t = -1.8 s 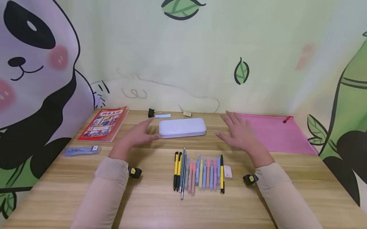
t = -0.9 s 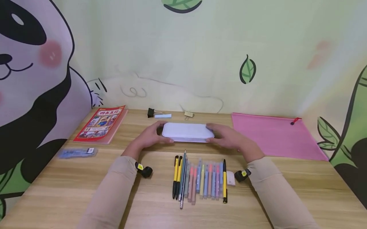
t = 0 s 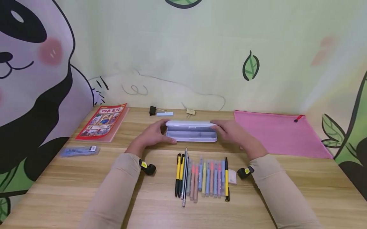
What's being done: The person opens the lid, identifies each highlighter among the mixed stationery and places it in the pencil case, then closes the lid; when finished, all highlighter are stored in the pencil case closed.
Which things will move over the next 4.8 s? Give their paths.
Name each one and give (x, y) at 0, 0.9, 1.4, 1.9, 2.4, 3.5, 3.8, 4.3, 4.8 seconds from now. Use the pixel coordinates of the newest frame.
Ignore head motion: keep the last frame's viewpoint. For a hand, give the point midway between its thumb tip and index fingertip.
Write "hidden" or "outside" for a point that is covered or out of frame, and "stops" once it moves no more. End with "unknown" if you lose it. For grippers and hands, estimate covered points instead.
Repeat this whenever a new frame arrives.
pale lavender pencil case: (192, 130) (192, 123) stops
gray-green highlighter: (189, 183) (189, 183) (189, 183) (187, 182) (185, 181) (182, 125) stops
pink highlighter: (192, 183) (192, 183) (192, 183) (192, 183) (191, 179) (192, 177) (192, 177) (192, 177) (189, 174)
yellow and black pen: (227, 179) (227, 179) (227, 179) (227, 179) (226, 187) stops
right hand: (207, 123) (191, 156) (187, 164) (189, 162) (189, 163) (189, 123) (190, 125) (191, 162) (192, 161)

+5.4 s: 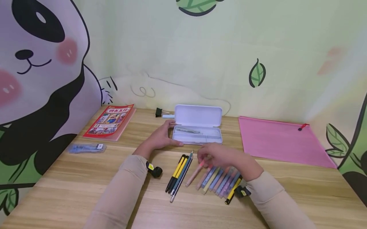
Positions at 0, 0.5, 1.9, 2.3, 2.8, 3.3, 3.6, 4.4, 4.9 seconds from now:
pink highlighter: (196, 173) (195, 156) (191, 132) stops
coral highlighter: (204, 177) (204, 177) (204, 177) (204, 177) (204, 177) (204, 177) (204, 177) (192, 170) (196, 167)
light blue highlighter: (209, 176) (209, 176) (209, 176) (204, 171) (197, 166) (203, 170) stops
right hand: (199, 160) (200, 147) (198, 131) (199, 128) (192, 129) (193, 147) (195, 153) (197, 156) (201, 155)

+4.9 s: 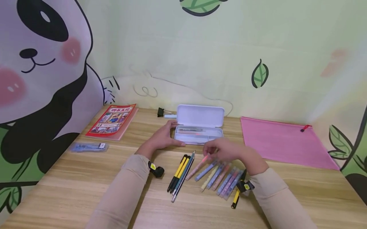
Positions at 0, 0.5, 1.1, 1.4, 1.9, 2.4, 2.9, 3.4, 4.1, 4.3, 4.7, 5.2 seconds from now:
coral highlighter: (198, 167) (203, 152) (201, 123) (194, 127) (192, 129) stops
light blue highlighter: (205, 171) (205, 171) (205, 171) (205, 171) (205, 171) (205, 171) (205, 171) (205, 171) (205, 167) (205, 166) (206, 160) (210, 142)
white eraser: hidden (247, 189) (247, 189) (247, 189) (247, 189) (247, 189) (247, 189) (247, 189) (238, 188) stops
right hand: (203, 155) (209, 141) (208, 122) (204, 124) (200, 128) (199, 128) (202, 136) (213, 153) (211, 157) (211, 156) (213, 151) (218, 136)

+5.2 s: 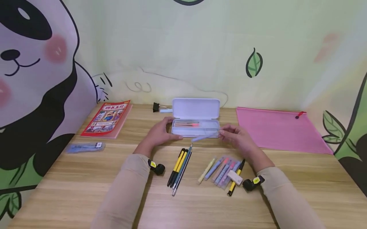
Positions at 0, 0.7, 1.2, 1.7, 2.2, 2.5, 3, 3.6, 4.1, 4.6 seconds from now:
light blue highlighter: (206, 136) (191, 119) (188, 122) stops
yellow highlighter: (206, 171) (206, 171) (206, 171) (206, 171) (206, 171) (206, 171) (205, 170) (202, 165) (204, 154) (206, 147)
right hand: (214, 129) (200, 116) (196, 124) (195, 124) (190, 130) (204, 146) (208, 155) (209, 153) (211, 145) (213, 138)

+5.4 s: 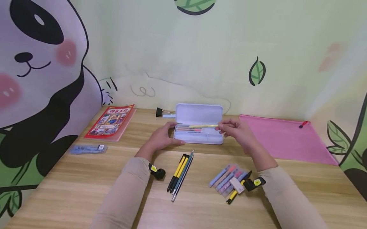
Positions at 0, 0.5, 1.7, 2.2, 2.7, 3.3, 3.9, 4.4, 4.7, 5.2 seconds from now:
yellow highlighter: (204, 126) (190, 124) (188, 129) stops
blue highlighter: (219, 176) (219, 176) (219, 176) (219, 176) (218, 177) (213, 169) (215, 160) (218, 153) (209, 136) (195, 133)
right hand: (214, 124) (198, 119) (196, 121) (221, 157) (222, 160) (221, 161) (222, 155) (225, 143) (219, 132) (201, 132)

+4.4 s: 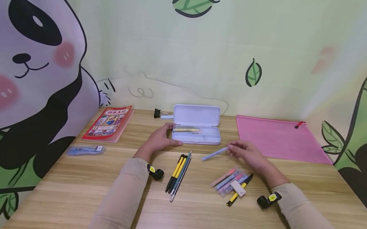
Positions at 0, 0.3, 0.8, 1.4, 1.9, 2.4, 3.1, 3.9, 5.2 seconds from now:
blue highlighter: (216, 153) (207, 137) (193, 134) (189, 135) stops
orange-pink highlighter: (223, 177) (223, 177) (223, 177) (223, 177) (223, 177) (216, 168) (215, 159) (213, 155) (189, 137)
right hand: (222, 143) (216, 132) (199, 132) (198, 134) (197, 134) (219, 157) (220, 154) (220, 152) (199, 136)

